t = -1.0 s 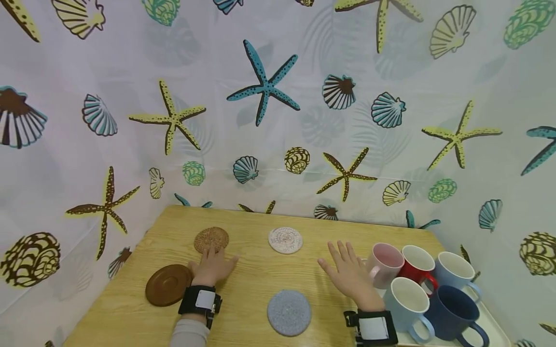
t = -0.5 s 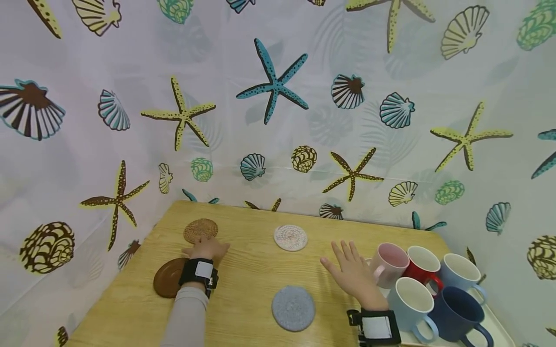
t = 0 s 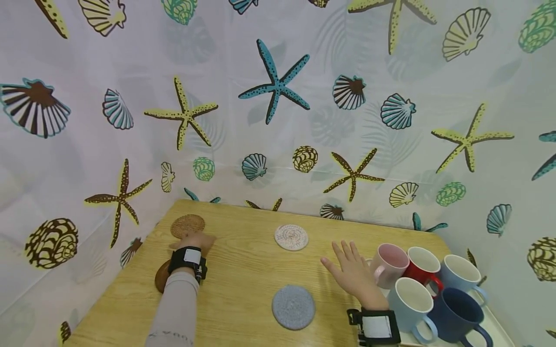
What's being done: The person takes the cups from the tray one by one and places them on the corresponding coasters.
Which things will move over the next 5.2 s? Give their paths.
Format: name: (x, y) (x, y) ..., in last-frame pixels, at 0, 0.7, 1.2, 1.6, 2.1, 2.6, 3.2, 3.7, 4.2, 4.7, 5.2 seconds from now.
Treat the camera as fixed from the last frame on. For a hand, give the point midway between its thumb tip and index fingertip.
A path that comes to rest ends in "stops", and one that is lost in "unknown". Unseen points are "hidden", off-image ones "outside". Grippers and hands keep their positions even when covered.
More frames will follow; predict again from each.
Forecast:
dark brown wooden coaster: (176, 276) (176, 276) (178, 275) (181, 274) (198, 269) (219, 256) (234, 237) (234, 232) stops
blue-grey coaster: (294, 307) (294, 307) (294, 307) (294, 307) (294, 307) (294, 307) (294, 307) (293, 307) (301, 304) (326, 291) (334, 269)
left hand: (214, 231) (204, 248) (193, 284) (196, 285) (210, 281) (227, 268) (242, 247) (242, 239) (238, 245) (234, 248) (234, 252)

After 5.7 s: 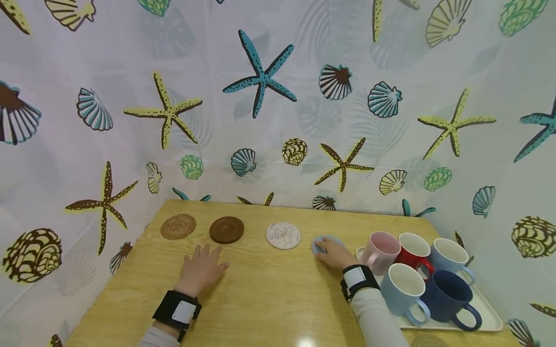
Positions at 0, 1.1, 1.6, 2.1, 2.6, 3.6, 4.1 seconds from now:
blue-grey coaster: (328, 248) (332, 237) (344, 237) (351, 238) (354, 236) stops
right hand: (315, 244) (317, 234) (329, 231) (325, 236) (329, 237) (279, 244) (278, 242)

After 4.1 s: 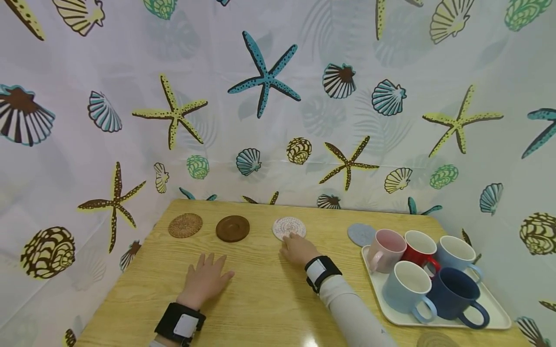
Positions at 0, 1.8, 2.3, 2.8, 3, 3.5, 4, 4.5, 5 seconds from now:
tan woven coaster: (437, 341) hidden hidden (366, 335) (349, 322) (329, 275) (325, 247) (326, 236) (328, 235)

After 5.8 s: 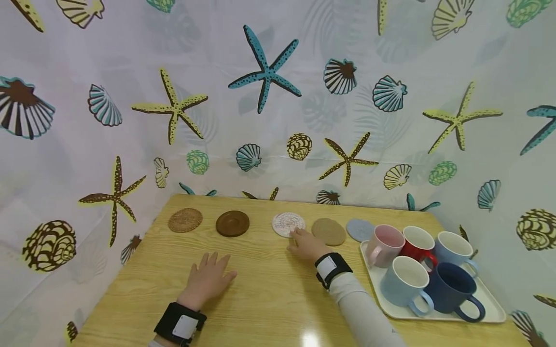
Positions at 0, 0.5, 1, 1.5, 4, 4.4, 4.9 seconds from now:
white tray: (429, 281) (429, 281) (429, 281) (429, 281) (409, 295) (374, 299) (323, 296)
pink mug: (385, 246) (385, 246) (385, 246) (385, 246) (360, 254) (331, 254) (286, 252)
light blue mug: (404, 281) (404, 281) (404, 281) (404, 281) (372, 293) (338, 295) (286, 292)
left hand: (237, 260) (235, 261) (239, 260) (266, 251) (344, 290) (315, 293) (266, 289)
right hand: (291, 236) (284, 239) (294, 227) (373, 205) (462, 307) (432, 310) (384, 306)

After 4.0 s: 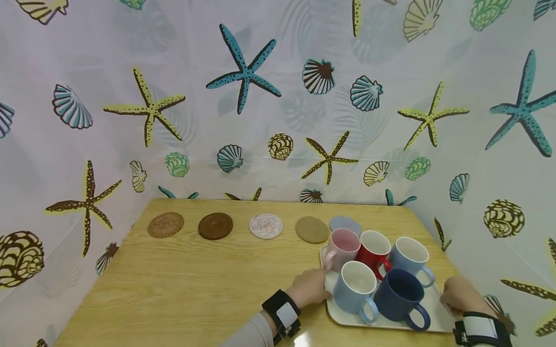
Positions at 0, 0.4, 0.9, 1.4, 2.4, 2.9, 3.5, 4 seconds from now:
white tray: (388, 287) (355, 293) (307, 293) (269, 289) stops
pink mug: (342, 250) (314, 252) (270, 252) (235, 246) (230, 245) stops
light blue mug: (354, 287) (322, 292) (271, 292) (229, 287) (225, 285) stops
left hand: (327, 286) (299, 290) (250, 290) (214, 284) (209, 279) (209, 279) (209, 280) (209, 272)
right hand: (437, 295) (410, 300) (366, 299) (329, 295) (326, 270) (342, 233) (346, 241) (343, 242)

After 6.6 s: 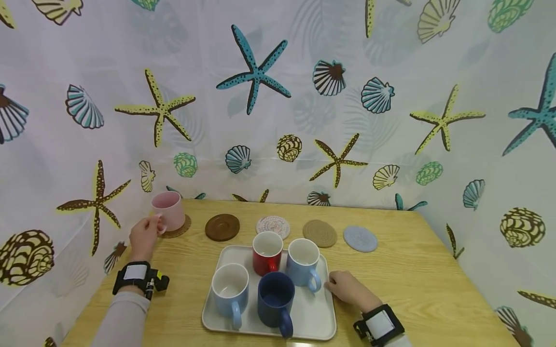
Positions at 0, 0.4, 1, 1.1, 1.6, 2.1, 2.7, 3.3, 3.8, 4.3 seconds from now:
light blue mug: (231, 289) (231, 289) (231, 289) (231, 289) (231, 289) (231, 287) (227, 285) (226, 272) (218, 228) (218, 215)
left hand: (167, 214) (169, 217) (168, 219) (174, 226) (214, 287) (237, 310) (224, 298) (219, 278) (219, 237) (220, 223)

